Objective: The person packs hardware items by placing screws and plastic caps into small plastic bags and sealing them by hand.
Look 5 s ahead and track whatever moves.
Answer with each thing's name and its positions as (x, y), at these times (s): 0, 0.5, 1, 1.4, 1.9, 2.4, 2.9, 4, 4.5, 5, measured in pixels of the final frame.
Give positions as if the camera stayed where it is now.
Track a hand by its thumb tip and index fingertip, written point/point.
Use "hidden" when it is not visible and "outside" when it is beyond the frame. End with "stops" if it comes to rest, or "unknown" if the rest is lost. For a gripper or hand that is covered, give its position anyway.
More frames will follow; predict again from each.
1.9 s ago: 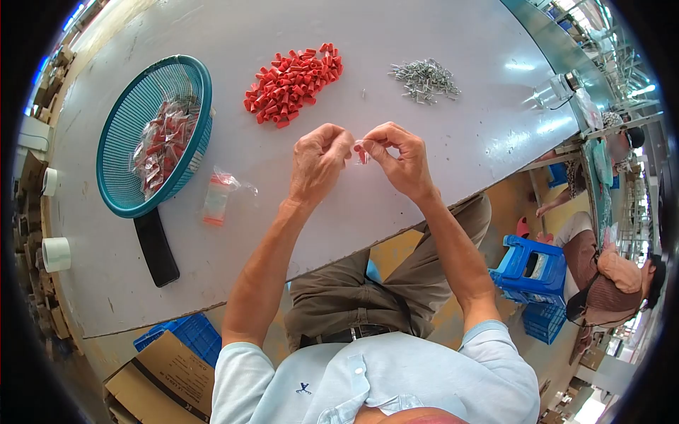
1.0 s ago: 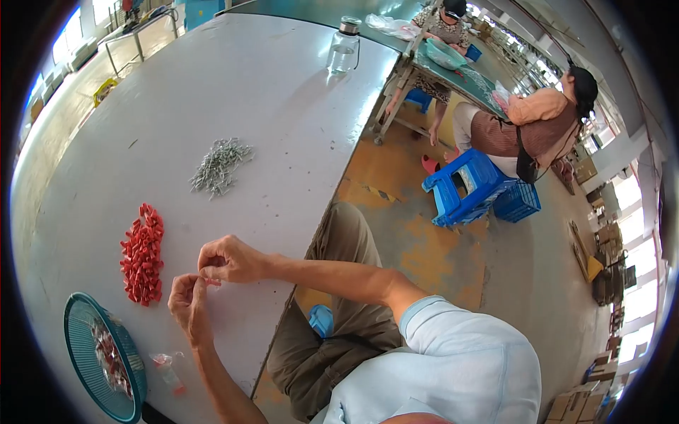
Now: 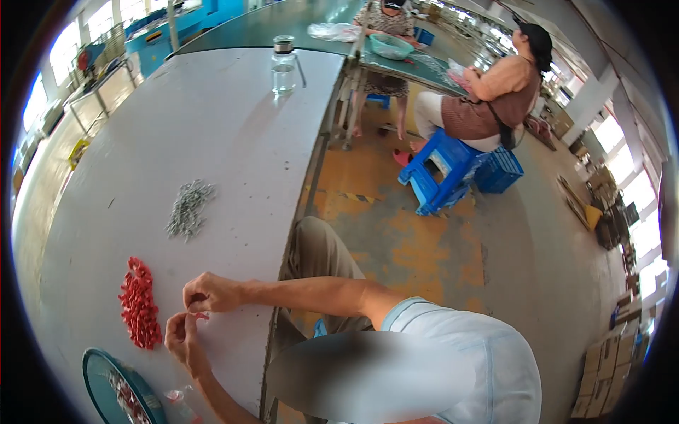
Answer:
small zip bag with red caps and screws: (201, 315) (195, 314) (125, 370) hidden hidden hidden hidden hidden hidden hidden
clear pack of empty zip bags: (182, 405) (182, 405) (182, 405) (182, 405) (187, 394) (191, 391) (192, 390) (192, 400) (193, 406) (193, 406)
small clear zip bag: hidden hidden hidden hidden hidden hidden (185, 394) (187, 358) (196, 328) (180, 323)
left hand: (188, 315)/(189, 316) (188, 313)/(188, 312) (117, 378)/(113, 374) outside (195, 408)/(189, 408) (199, 408)/(195, 409) (201, 408)/(197, 409) (186, 412)/(172, 410) (197, 334)/(195, 333) (178, 329)/(182, 330)
right hand: (193, 309)/(193, 308) (197, 309)/(189, 308) (188, 304)/(188, 305) (191, 312)/(190, 312) (180, 380)/(176, 380) (183, 387)/(183, 381) (186, 390)/(187, 384) (182, 346)/(176, 349) (202, 327)/(195, 324) (182, 294)/(180, 289)

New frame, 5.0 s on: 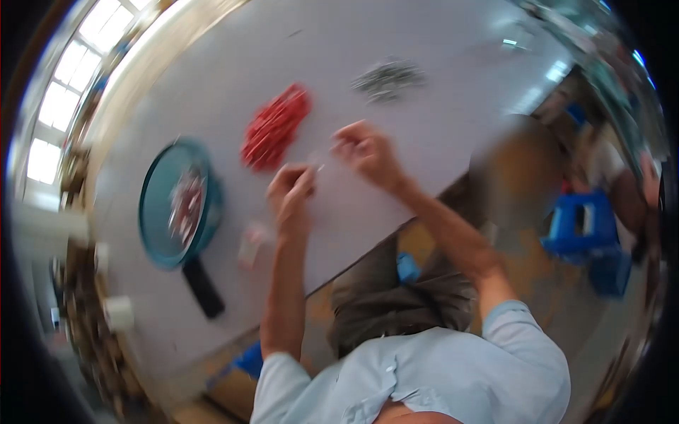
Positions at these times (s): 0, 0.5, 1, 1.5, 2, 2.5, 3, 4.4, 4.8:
small clear zip bag: (316, 165) (318, 166) (323, 163) (323, 163) (314, 157) (317, 160) (331, 158) (343, 171) (349, 165)
small silver screw: (331, 115) (331, 115) (331, 115) (331, 115) (331, 115) (335, 135) (340, 163) hidden hidden
left hand: (310, 170)/(311, 173) (320, 167)/(315, 172) (321, 170)/(319, 168) (317, 165)/(313, 166) (311, 163)/(311, 162) (314, 164)/(312, 163) (325, 164)/(324, 164) (341, 172)/(339, 171) (344, 174)/(343, 171)
right hand: (338, 143)/(339, 137) (321, 162)/(319, 165) (328, 164)/(326, 167) (330, 170)/(332, 167) (333, 108)/(323, 108) (338, 136)/(336, 133) (343, 164)/(346, 150) (347, 166)/(347, 164) (352, 173)/(354, 168)

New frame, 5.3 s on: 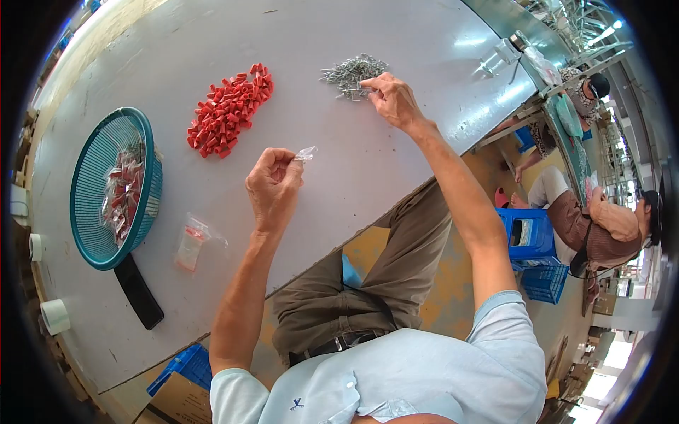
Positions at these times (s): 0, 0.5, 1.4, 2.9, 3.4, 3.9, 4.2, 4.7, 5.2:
small clear zip bag: (306, 155) (305, 154) (299, 152) (312, 164) (284, 162) (274, 156) (269, 152) (286, 159) (279, 155)
small silver screw: hidden (354, 105) (312, 159) hidden hidden hidden hidden hidden hidden
red plastic cap: hidden hidden hidden hidden hidden hidden (279, 152) (291, 168) hidden
left hand: (297, 159)/(295, 159) (297, 160)/(295, 157) (291, 159)/(289, 157) (308, 169)/(307, 168) (273, 166)/(275, 161) (267, 158)/(269, 157) (261, 152)/(259, 154) (281, 157)/(281, 157) (271, 156)/(271, 155)
right hand: (373, 90)/(365, 87) (357, 97)/(359, 96) (315, 165)/(317, 167) (313, 162)/(319, 160) (277, 124)/(277, 119) (249, 127)/(256, 122) (283, 154)/(286, 156) (287, 150)/(288, 149) (285, 149)/(285, 146)

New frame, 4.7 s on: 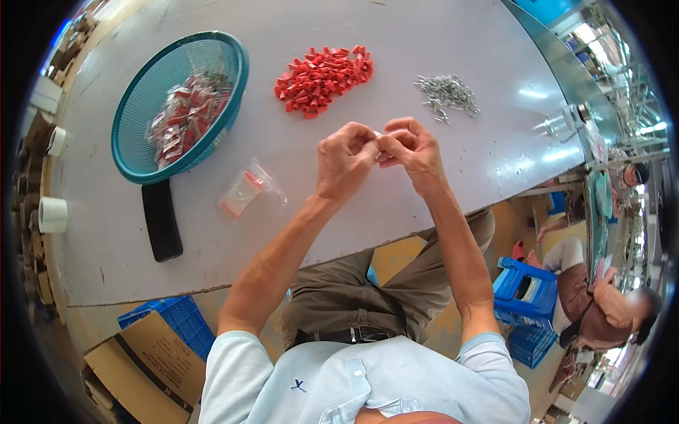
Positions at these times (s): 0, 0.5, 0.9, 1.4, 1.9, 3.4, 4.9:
small clear zip bag: (378, 143) (372, 137) (363, 133) (363, 129) (371, 137) (395, 151) (387, 150)
red plastic cap: hidden hidden hidden (351, 96) (372, 133) hidden hidden
left hand: (374, 140)/(373, 139) (364, 134)/(363, 134) (352, 134)/(355, 132) (353, 129)/(354, 128) (367, 133)/(369, 134) (387, 143)/(388, 132) (379, 141)/(378, 138)
right hand: (383, 135)/(382, 135) (380, 133)/(380, 131) (337, 89)/(336, 73) (353, 96)/(353, 91) (378, 136)/(379, 134) (401, 144)/(402, 147) (397, 144)/(391, 143)

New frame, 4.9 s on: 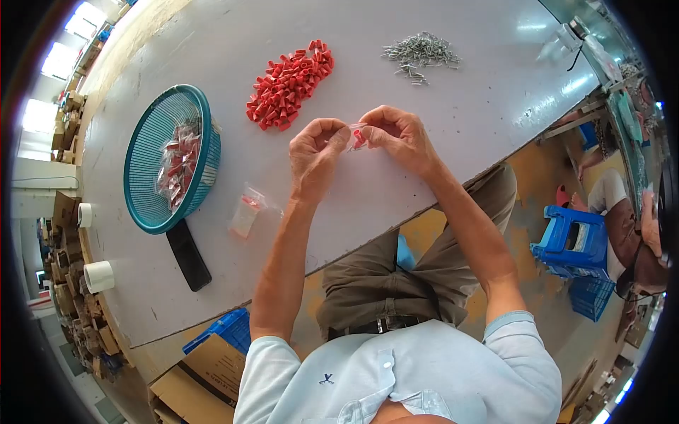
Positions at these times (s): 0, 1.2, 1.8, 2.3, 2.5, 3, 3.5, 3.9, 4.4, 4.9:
small clear zip bag: (358, 137) (354, 146) (359, 148) (358, 149) (357, 152) (354, 148) (357, 141) (362, 144) stops
left hand: (347, 131)/(346, 128) (352, 134)/(353, 132) (356, 139)/(357, 139) (356, 137)/(355, 138) (356, 140)/(355, 140) (351, 135)/(350, 138) (351, 130)/(350, 129) (359, 140)/(356, 137) stops
right hand: (364, 128)/(360, 128) (364, 140)/(358, 139) (374, 140)/(367, 141) (368, 143)/(362, 140) (368, 144)/(362, 141) (378, 130)/(373, 128) (368, 134)/(364, 133) (367, 136)/(365, 135) stops

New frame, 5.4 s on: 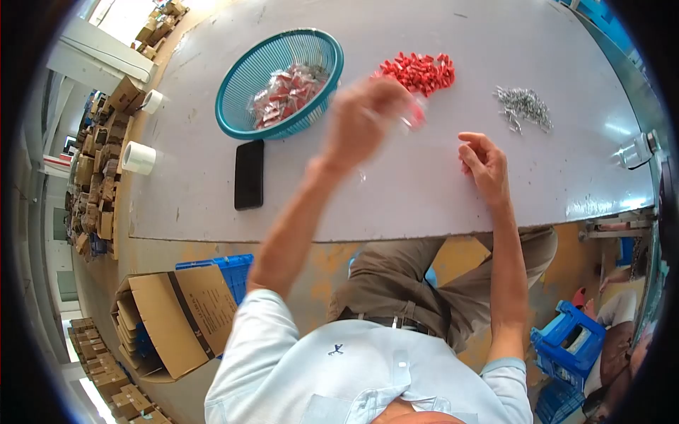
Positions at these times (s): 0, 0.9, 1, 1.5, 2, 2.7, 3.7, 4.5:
small clear zip bag: hidden hidden (346, 146) (349, 155) (347, 153) (348, 151) (410, 159) (442, 149)
left hand: (395, 100)/(404, 98) (340, 177)/(342, 158) (341, 176)/(343, 156) (343, 168)/(347, 160) (342, 171)/(341, 149) (342, 167)/(342, 157) (395, 159)/(400, 138) (439, 149)/(439, 153)
right hand: (462, 146)/(458, 141) (350, 150)/(354, 148) (355, 146)/(355, 149) (354, 154)/(357, 143) (355, 161)/(352, 159) (362, 154)/(359, 151) (424, 157)/(423, 147) (453, 154)/(453, 149)

